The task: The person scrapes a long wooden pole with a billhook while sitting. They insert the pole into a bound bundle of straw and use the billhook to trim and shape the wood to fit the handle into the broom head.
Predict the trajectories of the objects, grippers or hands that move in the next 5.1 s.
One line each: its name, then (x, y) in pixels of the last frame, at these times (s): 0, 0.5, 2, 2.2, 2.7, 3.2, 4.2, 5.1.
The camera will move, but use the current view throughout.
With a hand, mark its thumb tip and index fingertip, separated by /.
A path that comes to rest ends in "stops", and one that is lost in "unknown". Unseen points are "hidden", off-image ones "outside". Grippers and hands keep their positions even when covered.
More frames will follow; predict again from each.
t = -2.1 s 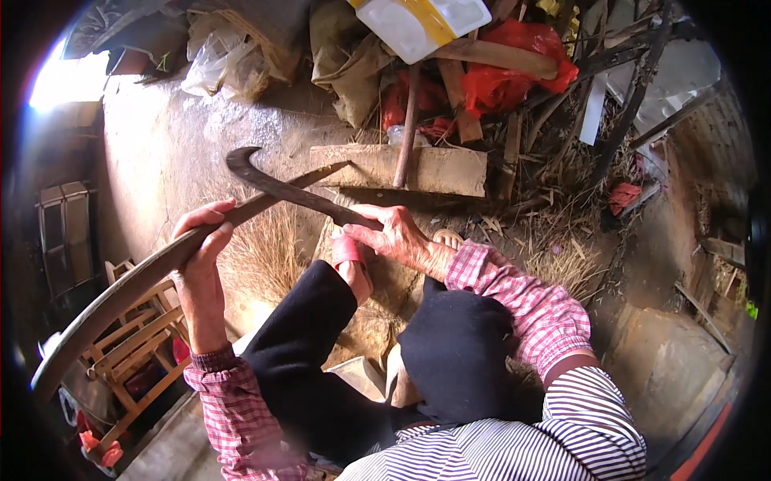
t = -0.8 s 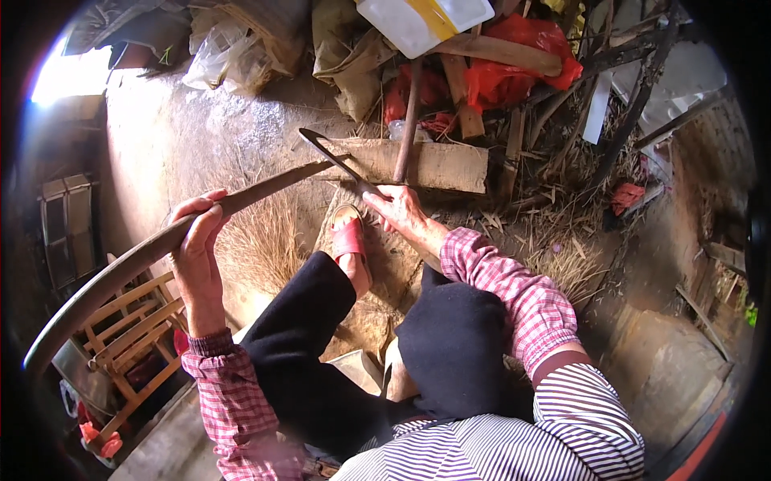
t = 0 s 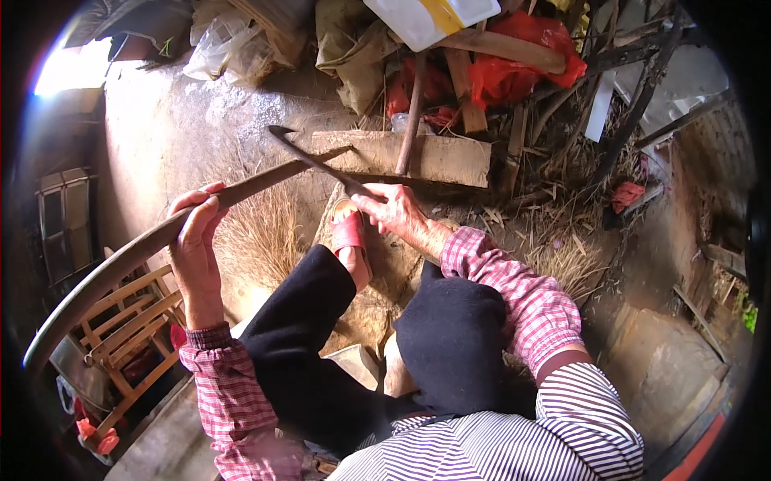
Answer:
long wooden pole: (176, 225) (176, 225) (195, 236) (200, 236) (199, 226) (205, 232) (208, 228) (206, 226)
billhook with wooden handle: (347, 182) (350, 184) (362, 176) (357, 184) (369, 181) (357, 187) (370, 175) (353, 185)
left hand: (206, 201)/(206, 191) (209, 200)/(208, 189) (245, 225)/(240, 221) (248, 228)/(242, 225) (228, 215)/(227, 182) (108, 255)/(139, 291) (98, 288)/(148, 265) (116, 265)/(142, 271)
right hand: (358, 201)/(357, 198) (365, 198)/(366, 190) (373, 193)/(371, 188) (370, 202)/(368, 196) (378, 195)/(379, 194) (370, 199)/(370, 193) (372, 192)/(372, 194) (365, 200)/(366, 194)

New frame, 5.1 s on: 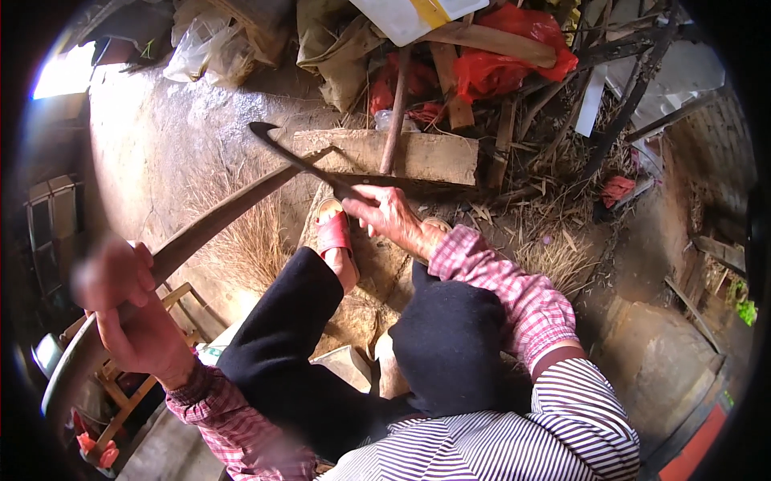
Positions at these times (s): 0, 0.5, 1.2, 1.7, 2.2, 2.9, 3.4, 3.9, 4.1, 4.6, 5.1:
long wooden pole: (183, 247) (168, 244) (258, 194) (338, 167) (372, 262) (445, 323) (415, 361) (440, 383) (609, 132) hidden (343, 252)
billhook with wooden handle: (337, 186) (389, 159) (446, 156) (453, 179) (455, 164) stops
bound straw bundle (broom head): (248, 240) (248, 240) (248, 240) (248, 240) (248, 240) (248, 240) (248, 240) (248, 240) (248, 240) (248, 240) (233, 253)
left hand: (96, 295)/(123, 298) (106, 265)/(115, 243) (121, 261)/(138, 270) (156, 207)/(171, 216) (197, 198)/(211, 209) (443, 329)/(461, 305) (163, 360)/(197, 377) (191, 429)/(211, 412) (178, 377)/(185, 358) (315, 297)/(302, 302) (321, 290)/(310, 292)
right hand: (349, 203)/(350, 196) (395, 179)/(390, 176) (454, 189)/(461, 182) (496, 219)/(484, 190) (628, 365)/(603, 310) (638, 368)/(616, 307) (692, 290)/(666, 261) (730, 263)/(716, 233) unknown

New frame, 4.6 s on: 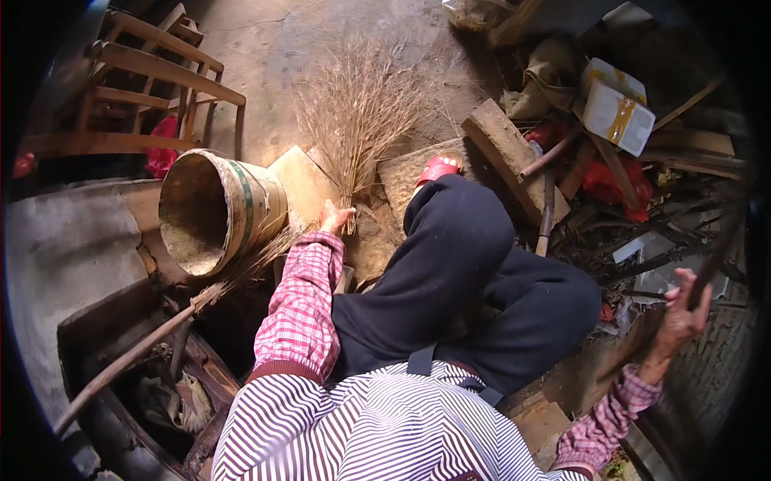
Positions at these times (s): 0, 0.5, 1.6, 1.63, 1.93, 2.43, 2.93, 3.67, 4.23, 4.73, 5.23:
long wooden pole: (708, 271) (542, 188) (523, 343) (521, 346) (502, 347) (503, 339) (517, 339) (508, 352) (446, 359) (434, 339) (435, 346)
bound straw bundle (broom head): (355, 132) (358, 117) (328, 100) (326, 106) (298, 136) (310, 139) (305, 143) (316, 139) (321, 135) (319, 121) (316, 131)
left hand: (352, 210)/(330, 205) (356, 210)/(339, 205) (332, 112)/(354, 123) (329, 118)/(351, 128) (313, 146)/(337, 149) (325, 145)/(347, 150) (339, 139)/(353, 143) (359, 140)/(367, 145) (358, 136)/(365, 141) (342, 137)/(348, 138) (332, 160)/(330, 134)
right hand: (688, 275)/(698, 260) (575, 276)/(598, 239) (547, 432)/(572, 410) (545, 435)/(570, 413) (542, 436)/(566, 413) (547, 430)/(570, 406) (560, 435)/(584, 412) (538, 437)/(562, 415) (443, 394)/(463, 366) (435, 340)/(431, 300) (444, 339)/(415, 318)

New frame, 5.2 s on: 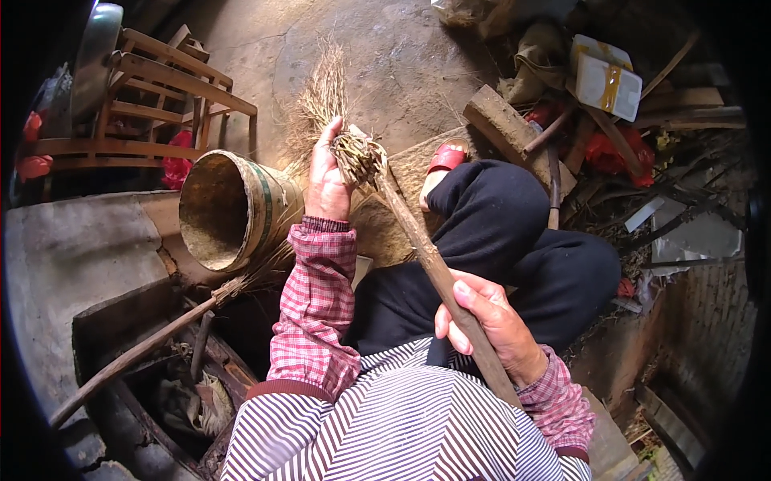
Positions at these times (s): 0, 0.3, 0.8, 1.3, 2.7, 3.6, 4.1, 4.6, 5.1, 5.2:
long wooden pole: (452, 295) (444, 294) (445, 299) (448, 310) (464, 325) (472, 325) (478, 327) (493, 319) (486, 319) (485, 318)
bound straw bundle (broom head): (329, 111) (326, 116) (328, 109) (333, 99) (364, 96) (372, 75) (358, 49) (346, 48) (403, 30) (407, 30)
left hand: (345, 136)/(342, 117) (343, 134)/(351, 130) (344, 118)/(350, 130) (357, 116)/(359, 124) (394, 125)/(395, 133) (405, 108)/(408, 122) (366, 90)/(433, 92) (375, 87)/(427, 108) (440, 95)/(459, 106) (444, 99)/(457, 110)
right hand: (459, 283)/(430, 271) (453, 281)/(422, 271) (451, 285)/(423, 277) (448, 294)/(427, 277) (447, 298)/(443, 262) (462, 268)/(443, 245) (476, 291)/(445, 273) (475, 338)/(469, 310) (467, 338)/(457, 315) (465, 336)/(456, 315)

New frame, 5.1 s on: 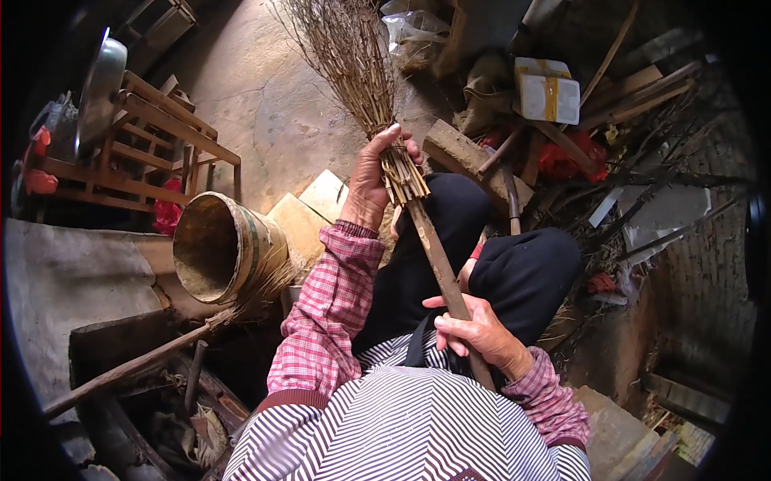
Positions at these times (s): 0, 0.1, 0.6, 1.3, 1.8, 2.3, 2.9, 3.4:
long wooden pole: (455, 303) (454, 303) (450, 309) (453, 296) (482, 305) (526, 245) (591, 252) (633, 312)
bound straw bundle (broom head): (359, 78) (361, 78) (358, 96) (346, 87) (338, 83) outside outside hidden
left hand: (390, 125)/(407, 132) (394, 128)/(406, 135) (395, 136)/(399, 143) (401, 132)/(406, 151) (411, 139)/(409, 145) (393, 66)/(405, 69) (462, 173)/(457, 177) (469, 193)/(470, 190)
right hand: (440, 320)/(429, 305) (438, 319)/(428, 306) (430, 316)/(429, 301) (436, 306)/(437, 296) (475, 324)/(483, 303) (519, 270)/(527, 248) (579, 264)/(586, 249) (628, 313)/(620, 308)

